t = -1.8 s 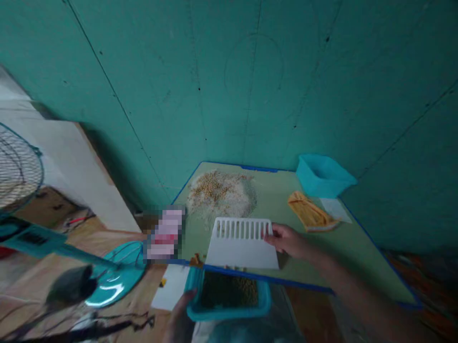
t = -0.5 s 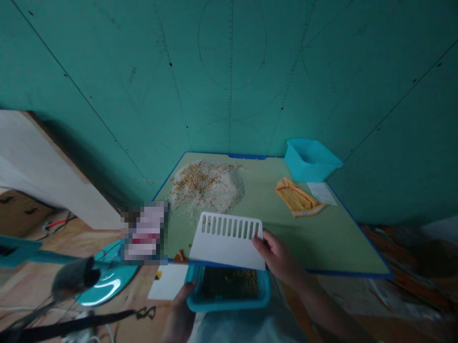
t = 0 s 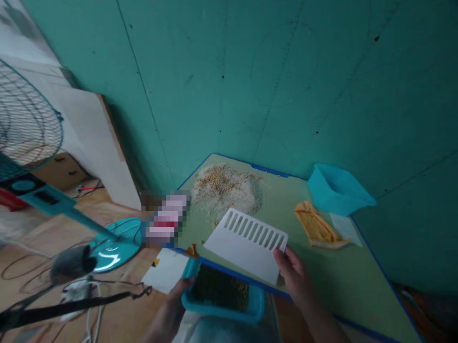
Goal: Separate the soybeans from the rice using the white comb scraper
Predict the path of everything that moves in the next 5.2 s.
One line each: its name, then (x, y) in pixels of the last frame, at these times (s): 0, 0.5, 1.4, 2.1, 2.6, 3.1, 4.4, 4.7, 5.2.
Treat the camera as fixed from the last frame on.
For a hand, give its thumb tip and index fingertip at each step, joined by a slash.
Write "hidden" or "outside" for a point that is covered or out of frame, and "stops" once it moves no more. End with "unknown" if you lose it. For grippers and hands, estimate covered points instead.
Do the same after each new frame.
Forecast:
white comb scraper: (248, 245) (232, 224) (252, 208) (244, 219) (243, 221) (242, 224) (235, 222) (233, 226) (234, 226)
teal tray of beans: (223, 292) (197, 288) (216, 296) (210, 295) (205, 283) (213, 288) (212, 289) (208, 287) (207, 284)
left hand: (193, 275)/(198, 263) (162, 279)/(170, 269) (180, 279)/(187, 269) (181, 276)/(182, 262) (174, 269)/(179, 258) (183, 271)/(184, 258) (178, 269)/(185, 258) (176, 267)/(180, 255) (177, 266)/(183, 255)
right hand: (275, 248)/(267, 248) (255, 221)/(252, 224) (273, 212)/(269, 217) (266, 218)/(263, 223) (264, 220)/(261, 224) (264, 221)/(260, 225) (257, 226)/(253, 227) (254, 229)/(248, 227) (255, 229)/(251, 230)

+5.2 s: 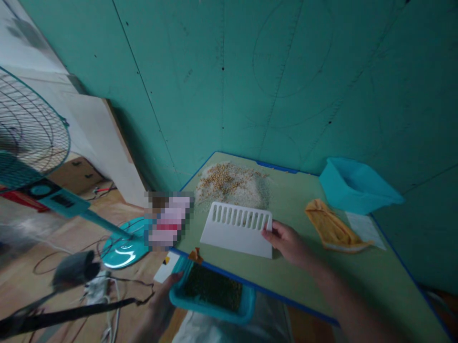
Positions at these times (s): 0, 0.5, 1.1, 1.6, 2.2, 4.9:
white comb scraper: (238, 229) (241, 222) (241, 225) (237, 233) (244, 245) (254, 211)
teal tray of beans: (213, 290) (214, 289) (214, 290) (213, 289) (216, 293) (225, 288)
left hand: (181, 270)/(188, 258) (181, 271)/(186, 257) (182, 274)/(190, 262) (181, 274)/(188, 262) (181, 275)/(184, 264) (196, 273)/(194, 256)
right hand: (261, 233)/(257, 233) (263, 228)/(261, 229) (263, 229)/(261, 232) (260, 236)/(256, 236) (266, 241)/(266, 246) (276, 215)/(274, 221)

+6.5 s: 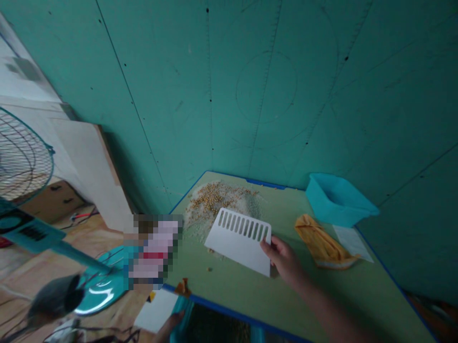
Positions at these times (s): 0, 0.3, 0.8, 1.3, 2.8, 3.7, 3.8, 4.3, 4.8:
white comb scraper: (240, 240) (238, 242) (236, 247) (233, 252) (234, 267) (233, 270) (242, 239) (246, 235) (243, 239)
right hand: (260, 242)/(262, 251) (260, 244)/(262, 253) (259, 249)/(257, 253) (257, 254)/(254, 257) (257, 266)/(257, 268) (262, 268)/(261, 272) (270, 246)/(268, 252) (270, 236)/(270, 245) (267, 240)/(267, 248)

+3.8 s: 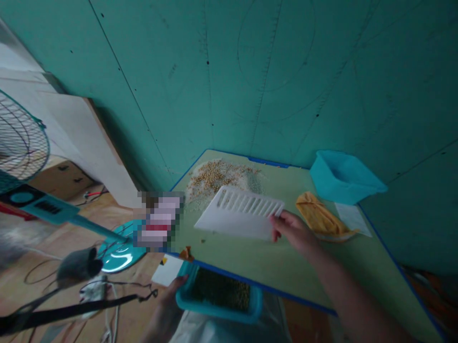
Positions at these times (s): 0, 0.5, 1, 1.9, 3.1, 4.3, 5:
white comb scraper: (240, 212) (245, 210) (242, 213) (237, 222) (231, 245) (253, 206) (253, 197)
left hand: (189, 274)/(193, 267) (189, 272)/(190, 258) (187, 273)/(188, 258) (188, 272)/(186, 257) (188, 272)/(191, 255) (191, 272)/(192, 258) (191, 274)/(195, 265)
right hand: (268, 219)/(266, 225) (269, 210)/(268, 219) (265, 214)/(265, 222) (261, 219)/(258, 227) (254, 255)/(253, 256) (270, 218)/(273, 224) (270, 214)/(271, 216)

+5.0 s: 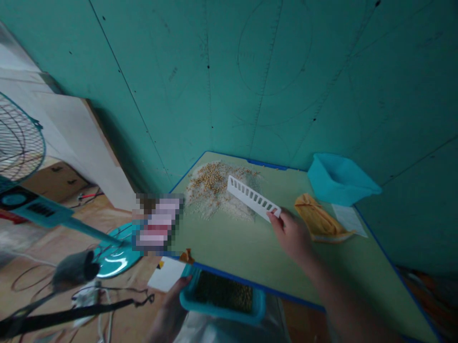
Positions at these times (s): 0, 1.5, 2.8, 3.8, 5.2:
white comb scraper: (253, 199) (232, 234) (239, 221) (236, 224) (234, 228)
right hand: (270, 215)/(270, 218) (258, 236)/(255, 239) (263, 225)/(261, 224) (261, 229)/(256, 229) (258, 233)/(254, 233)

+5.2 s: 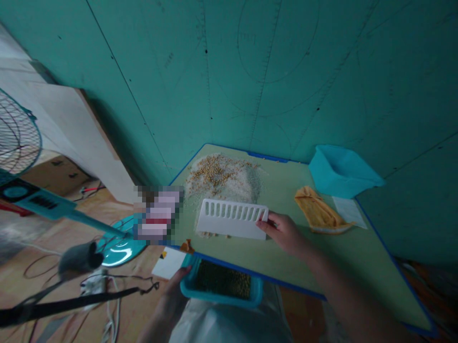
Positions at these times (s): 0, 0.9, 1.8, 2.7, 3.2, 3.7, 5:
white comb scraper: (233, 219) (229, 229) (229, 237) (230, 239) (242, 205) (232, 210) (223, 226)
teal tray of beans: (222, 280) (222, 280) (221, 279) (213, 281) (213, 280) (212, 282) (203, 276)
left hand: (191, 266)/(195, 257) (191, 267)/(194, 257) (190, 266)/(190, 250) (181, 267)/(184, 251) (183, 268)/(188, 254) (179, 269)/(178, 255) (167, 268)/(172, 258)
right hand: (257, 224)/(253, 225) (254, 230)/(248, 229) (253, 248)/(254, 251) (255, 248)/(254, 251) (262, 217)/(261, 221) (254, 218)/(252, 223) (247, 229)/(246, 239)

